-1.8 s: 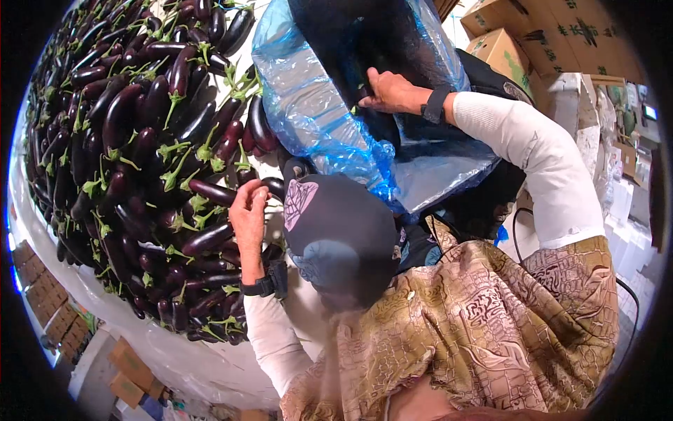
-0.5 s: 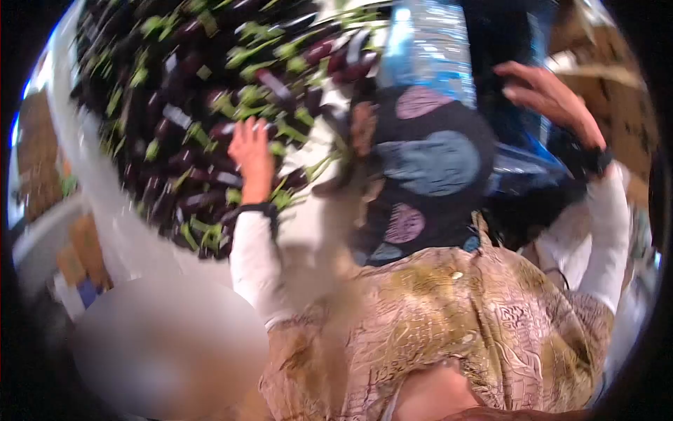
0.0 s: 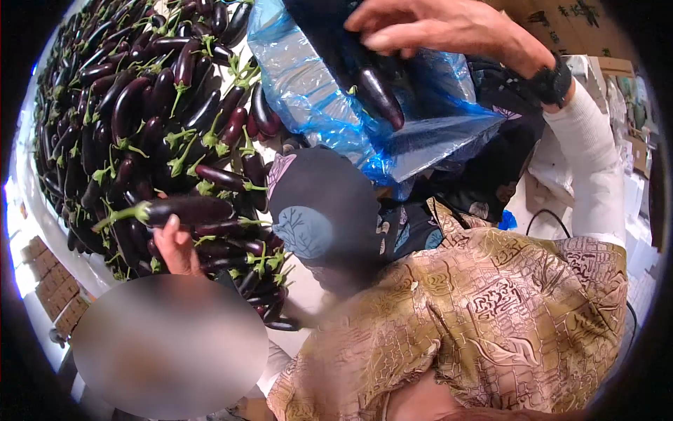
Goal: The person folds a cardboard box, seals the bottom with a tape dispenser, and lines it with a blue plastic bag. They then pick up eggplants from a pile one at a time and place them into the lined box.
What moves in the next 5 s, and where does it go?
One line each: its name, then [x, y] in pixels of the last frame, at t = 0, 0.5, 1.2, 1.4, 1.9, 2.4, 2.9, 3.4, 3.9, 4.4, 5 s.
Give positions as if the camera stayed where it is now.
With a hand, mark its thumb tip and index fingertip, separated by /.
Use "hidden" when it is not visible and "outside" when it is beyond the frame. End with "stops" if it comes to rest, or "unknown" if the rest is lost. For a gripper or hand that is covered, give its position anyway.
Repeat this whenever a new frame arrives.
long dark eggplant: [184, 212] [357, 36] [360, 93] [361, 95] hidden hidden hidden hidden [356, 98] stops
long glossy purple eggplant: hidden hidden hidden hidden [245, 287] [246, 293] [218, 266] [268, 219] [415, 75] [412, 87] [392, 72]
dark eggplant with long stem: hidden hidden hidden hidden [209, 273] [209, 273] [209, 273] [209, 273] [209, 273] [209, 273] [209, 257]
left hand: [178, 217]/[167, 195] [323, 24]/outside [250, 194]/[248, 186] [263, 217]/[261, 209] [281, 275]/[278, 270] [257, 280]/[242, 271] [193, 283]/[185, 255] [105, 147]/[129, 84] [228, 155]/[233, 143] [275, 238]/[274, 232] [240, 257]/[226, 248]
right hand: [372, 38]/[355, 26] outside [353, 97]/[364, 95] [356, 103]/[373, 98] [380, 88]/[382, 71] [369, 96]/[363, 92] [315, 91]/[324, 83] [174, 279]/[184, 81] [390, 71]/[395, 47] [406, 89]/[377, 59] [412, 85]/[376, 56]

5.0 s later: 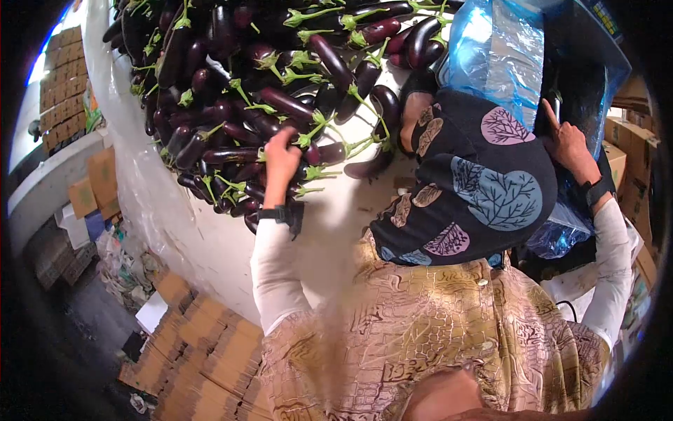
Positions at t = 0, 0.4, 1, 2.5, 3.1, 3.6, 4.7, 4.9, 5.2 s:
long glossy purple eggplant: [551, 121] [560, 139] hidden hidden hidden hidden hidden hidden hidden
dark eggplant with long stem: [268, 126] [313, 128] [607, 157] hidden hidden hidden hidden hidden hidden
reddish purple eggplant: [308, 151] [308, 151] [308, 151] [308, 151] [297, 146] [376, 164] [563, 91] [556, 87] [544, 92]
left hand: [290, 146]/[283, 129] [282, 107]/[260, 92] [583, 116]/[567, 99] [309, 163]/[303, 160] [295, 146]/[300, 133] [313, 129]/[346, 96] [416, 108]/[418, 102] [398, 117]/[401, 113] [396, 132]/[397, 128]
right hand: [549, 141]/[547, 98] [558, 138]/[563, 107] [561, 133]/[559, 131] [553, 155]/[548, 129] [557, 159]/[552, 134] [577, 124]/[574, 93] [532, 88]/[546, 91] [533, 89]/[550, 88] [530, 101]/[546, 91]

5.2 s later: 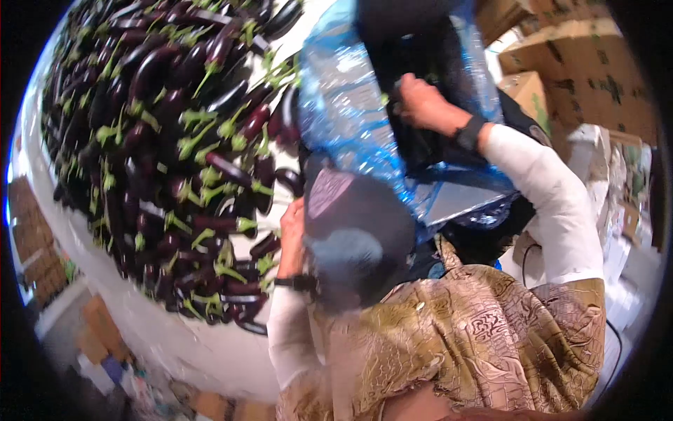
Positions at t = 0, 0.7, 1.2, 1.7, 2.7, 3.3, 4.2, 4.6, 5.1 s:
plump purple eggplant: [264, 247] [264, 247] [265, 246] [223, 240] [447, 75] hidden hidden hidden hidden
curved purple eggplant: [306, 238] [306, 238] [306, 238] [306, 238] [306, 238] [306, 238] [311, 236] [292, 237] [254, 254]
left hand: [303, 206]/[305, 199] [278, 263]/[275, 259] [279, 241]/[276, 232] [177, 256]/[185, 240] [269, 155]/[267, 140] [279, 249]/[279, 244] [303, 242]/[293, 228] [297, 250]/[295, 235] [239, 262]/[263, 237]
right hand: [400, 107]/[411, 87] [415, 111]/[414, 93] [415, 131]/[409, 114] [416, 126]/[410, 108] [438, 43]/[427, 59] [382, 77]/[388, 57] [414, 124]/[412, 107] [409, 125]/[408, 108] [414, 126]/[409, 110]

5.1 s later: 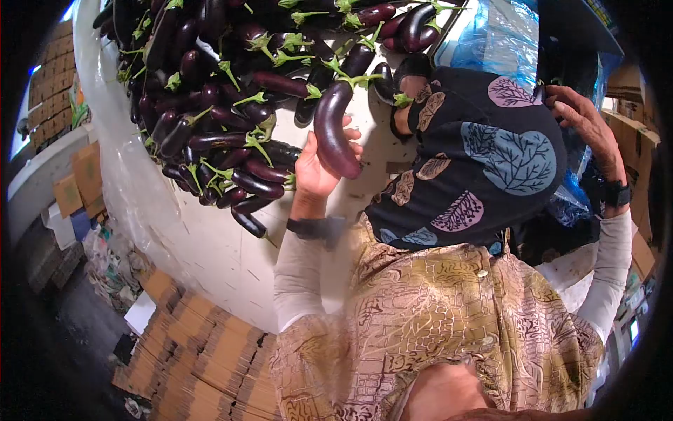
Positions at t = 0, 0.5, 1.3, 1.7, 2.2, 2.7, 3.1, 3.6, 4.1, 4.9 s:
curved purple eggplant: [331, 128] [333, 101] [289, 131] stops
large blackish eggplant: [280, 154] [280, 154] [280, 154] [279, 154] [302, 127] [383, 103] hidden [638, 253] [614, 317] hidden
left hand: [305, 131]/[347, 118] [336, 125]/[331, 90] [285, 161]/[272, 162] [299, 150]/[275, 157] [335, 190]/[307, 149] [395, 219]/[358, 127] [612, 311]/[622, 183] [613, 271]/[618, 232] [583, 277]/[583, 260] [238, 196]/[240, 195]
right hand: [558, 104]/[547, 91] [567, 121]/[553, 98] [554, 126]/[541, 100] [550, 141]/[540, 114] [559, 167]/[550, 133] [582, 191]/[573, 160] [647, 263]/[637, 195] [625, 270]/[625, 237] [608, 328]/[615, 311] [552, 215]/[558, 167]

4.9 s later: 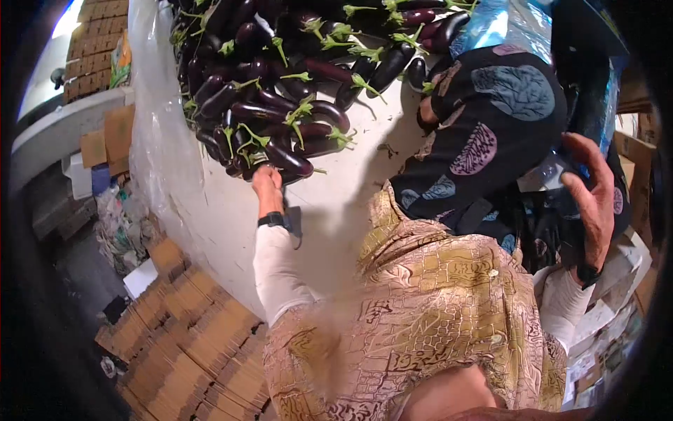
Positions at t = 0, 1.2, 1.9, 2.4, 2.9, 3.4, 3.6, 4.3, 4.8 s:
dark purple eggplant with long stem: [279, 174] [371, 93] [622, 149] [614, 85] [567, 87] [572, 90] stops
left hand: [267, 164]/[269, 163] [363, 117]/[388, 89] [591, 94]/[636, 116] [545, 29]/[542, 14] [430, 73]/[428, 66] [429, 96]/[426, 93] [426, 100]/[425, 97] [395, 95]/[394, 90] [453, 35]/[443, 17]
right hand: [565, 178]/[569, 139] [561, 156]/[563, 141] [645, 180]/[619, 125] [615, 89]/[607, 94] [567, 76]/[579, 79] [568, 93]/[583, 86] [574, 96]/[589, 84] [576, 104]/[587, 89] [582, 116]/[582, 95]

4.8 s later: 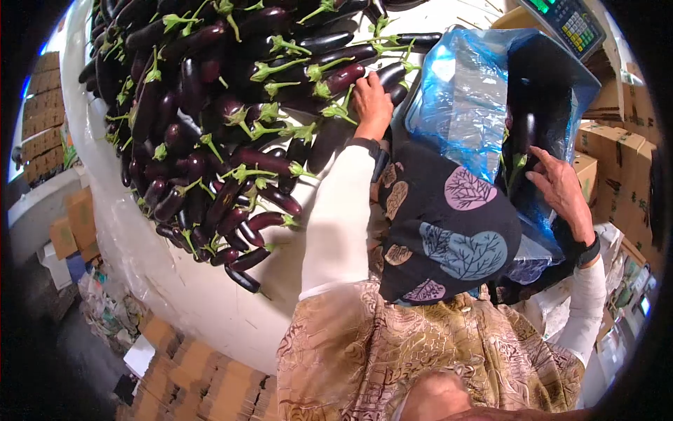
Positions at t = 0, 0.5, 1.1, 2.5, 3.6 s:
curved dark purple eggplant: [385, 80] [440, 85] [516, 175] [506, 161] hidden
glossy blackish eggplant: [324, 43] [324, 43] [324, 43] [339, 45] [513, 170]
left hand: [387, 95]/[373, 76] [414, 78]/[444, 102] [395, 113]/[397, 108] [330, 48]/[333, 30] [445, 111]/[449, 100]
right hand: [535, 177]/[535, 150] [537, 112]/[516, 74] [523, 155]/[532, 149] [504, 156]/[503, 134] [527, 155]/[524, 136]

